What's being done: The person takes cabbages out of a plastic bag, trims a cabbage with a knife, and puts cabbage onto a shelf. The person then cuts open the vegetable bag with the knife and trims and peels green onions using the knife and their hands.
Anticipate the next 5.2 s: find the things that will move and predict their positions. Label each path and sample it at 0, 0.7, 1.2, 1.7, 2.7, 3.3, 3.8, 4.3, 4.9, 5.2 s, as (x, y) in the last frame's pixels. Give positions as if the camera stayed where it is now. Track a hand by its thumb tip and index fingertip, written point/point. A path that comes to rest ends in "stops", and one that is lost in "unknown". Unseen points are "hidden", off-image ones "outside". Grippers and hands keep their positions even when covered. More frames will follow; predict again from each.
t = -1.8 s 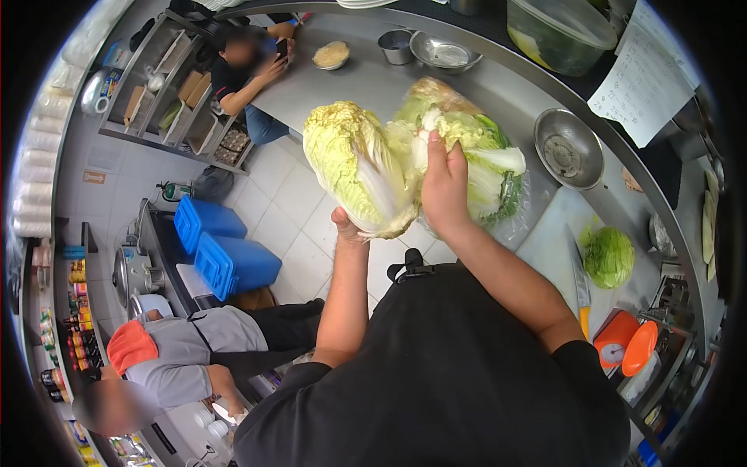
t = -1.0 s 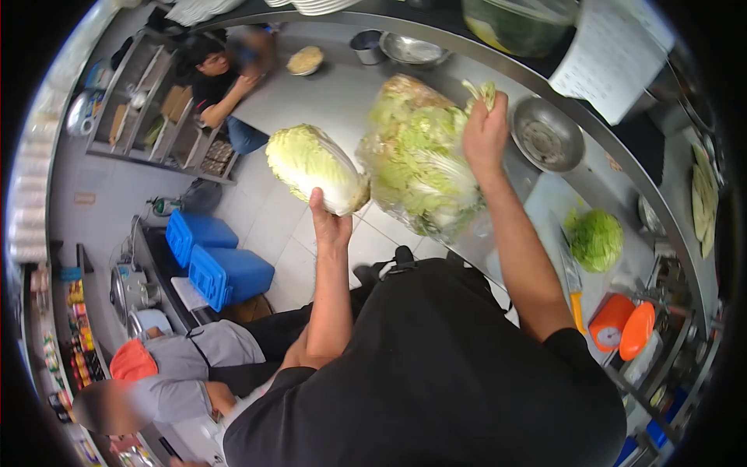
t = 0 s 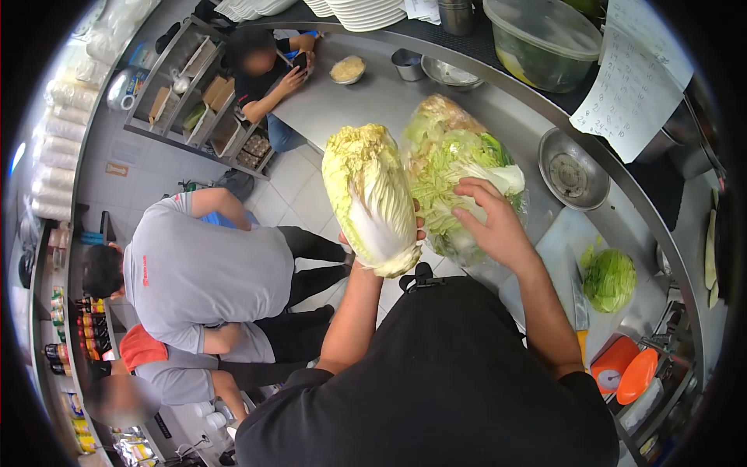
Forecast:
napa cabbage head: (371, 200) (356, 197) (463, 212) (545, 306) (562, 309) stops
yellow-handled knife: (580, 315) (580, 315) (580, 315) (580, 315) (571, 360) (566, 382) (566, 385) (568, 373) (581, 355) (580, 333)
cabbage stem end: (399, 264) (396, 232) (485, 256) (556, 335) (576, 300) stops
left hand: (336, 231)/(400, 191) (333, 226)/(368, 186) (446, 240)/(468, 218) (507, 353)/(530, 318) (546, 325)/(571, 280) (542, 323)/(570, 284) (542, 322)/(570, 284) (540, 325)/(569, 293) stops
right hand: (458, 212)/(460, 192) (418, 257)/(423, 217) (462, 261)/(508, 232) (552, 339)/(561, 324) (556, 398)/(564, 394) (552, 414)/(557, 416) (554, 414)/(559, 415) (554, 403)/(555, 408) (569, 377)/(572, 382) (567, 356)/(570, 360)

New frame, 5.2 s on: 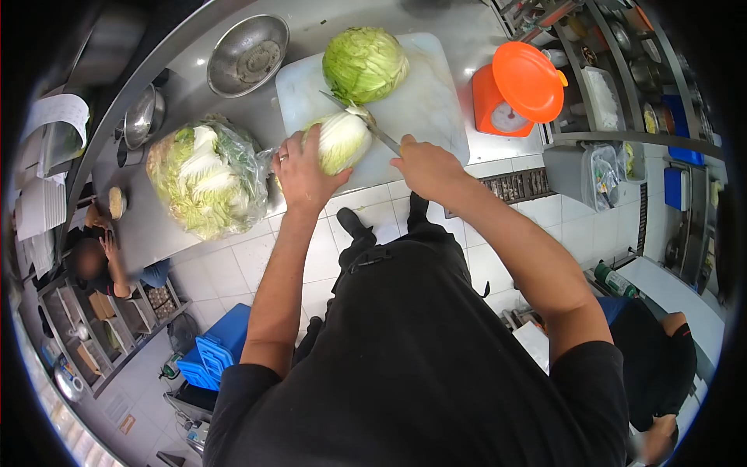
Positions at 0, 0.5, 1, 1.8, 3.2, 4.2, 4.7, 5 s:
napa cabbage head: (338, 142) (338, 142) (322, 162) (319, 146) (188, 189) (134, 339) (112, 345) (108, 337)
yellow-handled knife: (378, 133) (371, 130) (368, 128) (433, 111) (432, 122) stops
left hand: (344, 171)/(318, 127) (346, 172)/(319, 127) (337, 189)/(306, 148) (337, 169)/(301, 126) (169, 312)/(155, 268) (179, 347)/(189, 347) (194, 360)/(205, 362) (185, 361)/(194, 362)
right hand: (398, 162)/(413, 159) (399, 153)/(399, 151) (400, 155)/(408, 146) (443, 148)/(455, 128) (183, 222)/(181, 217) (119, 334)/(129, 342) (106, 344)/(111, 346) (103, 337)/(107, 338)

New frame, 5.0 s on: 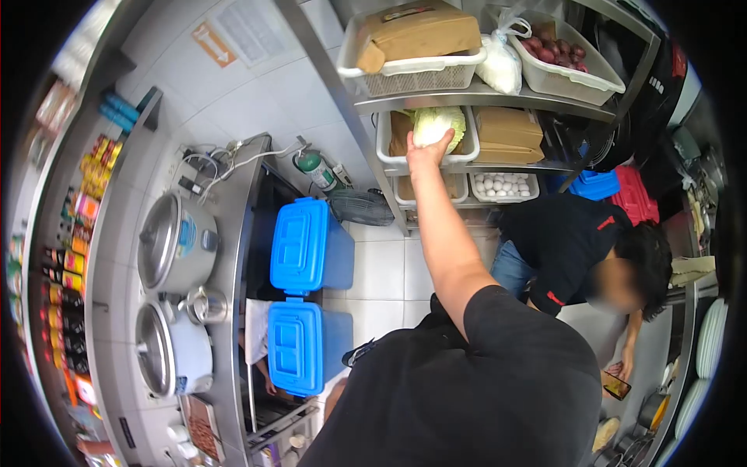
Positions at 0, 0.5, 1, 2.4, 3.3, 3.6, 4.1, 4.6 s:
left hand: (358, 378)/(349, 376) (341, 347)/(337, 346) (363, 273)/(361, 272) outside outside outside outside outside
right hand: (455, 129)/(438, 125) (398, 130)/(391, 132) (468, 356)/(470, 358) outside outside outside outside outside

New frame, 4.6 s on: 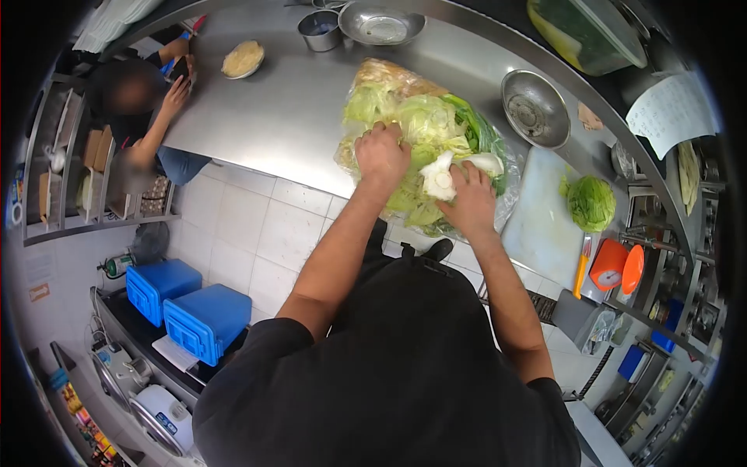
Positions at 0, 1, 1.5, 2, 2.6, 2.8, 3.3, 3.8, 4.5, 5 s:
loose outer cabbage leaves: (420, 181) (444, 180) (466, 144) (470, 132) (482, 137) (467, 161) (475, 196) (474, 205) stops
cabbage stem end: (439, 177) (444, 139) stops
clear plastic vegetable bag: (423, 142) (425, 146) (424, 147) (424, 150) (428, 152) (434, 155) (437, 154) (420, 156) (417, 156) (420, 149)
left hand: (399, 142)/(393, 133) (428, 203)/(411, 187) (458, 144)/(458, 128) (426, 173)/(438, 151) (415, 209)/(417, 200) (417, 194)/(422, 190) (448, 205)/(460, 187) (464, 168)/(459, 132) (420, 163)/(404, 133) (418, 87)/(416, 60)
right hand: (443, 204)/(454, 167) (451, 213)/(469, 156) (471, 159)/(478, 122) (489, 156)/(489, 122) (491, 155)/(492, 126) (474, 176)/(471, 143) (429, 197)/(416, 176) (488, 144)/(502, 134) (501, 142)/(514, 132) (447, 132)/(439, 114)

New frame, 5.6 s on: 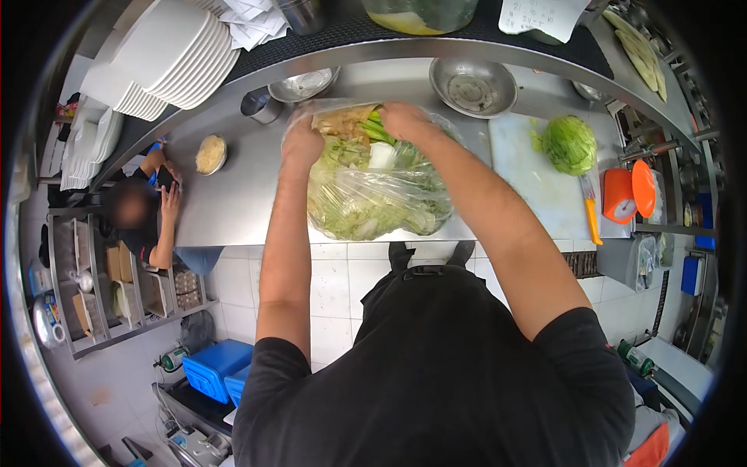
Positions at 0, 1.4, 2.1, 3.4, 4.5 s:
yellow-handled knife: (589, 198) (589, 195) (540, 276) (360, 193) (354, 212)
left hand: (312, 127)/(311, 101) (346, 137)/(347, 100) (349, 146)/(353, 113) (336, 155)/(339, 130) (329, 139)/(334, 135)
right hand: (385, 113)/(386, 109) (592, 219)/(606, 203) (526, 306)/(521, 305) (369, 238)/(382, 228) (368, 247)/(373, 249)

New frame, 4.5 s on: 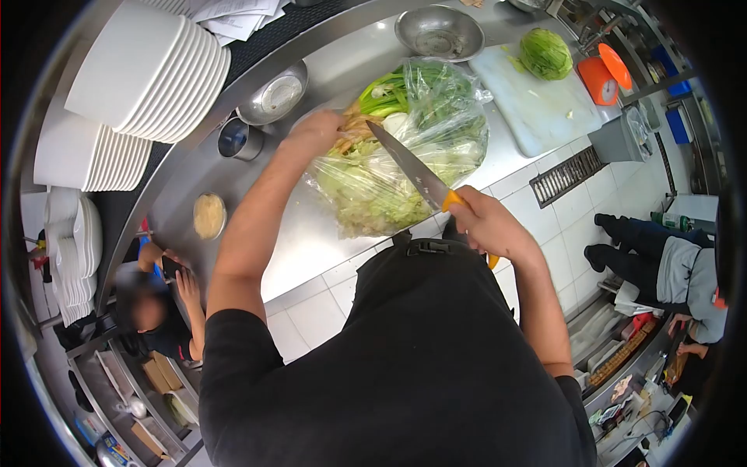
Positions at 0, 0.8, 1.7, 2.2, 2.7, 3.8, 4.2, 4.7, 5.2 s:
yellow-handled knife: (423, 181) (413, 183) (390, 192) (508, 159) (479, 156) (418, 177) (403, 159) (389, 153) (379, 155)
bunch of green onions: (414, 91) (414, 91) (414, 91) (414, 91) (414, 91) (387, 100) stops
left hand: (340, 134)/(340, 128) (334, 132)/(334, 128) (327, 120)/(329, 116) (334, 113)/(332, 105) (357, 162)/(362, 150) (346, 145)/(324, 120) (350, 149)/(334, 116) (352, 148)/(339, 121) (351, 151)/(337, 125)
right hand: (454, 208)/(455, 210) (444, 201)/(442, 210) (420, 206)/(423, 214) (537, 193)/(526, 196) (513, 192)/(504, 193) (457, 210)/(467, 200) (437, 195)/(447, 186) (419, 185)/(429, 176) (415, 194)/(422, 185)

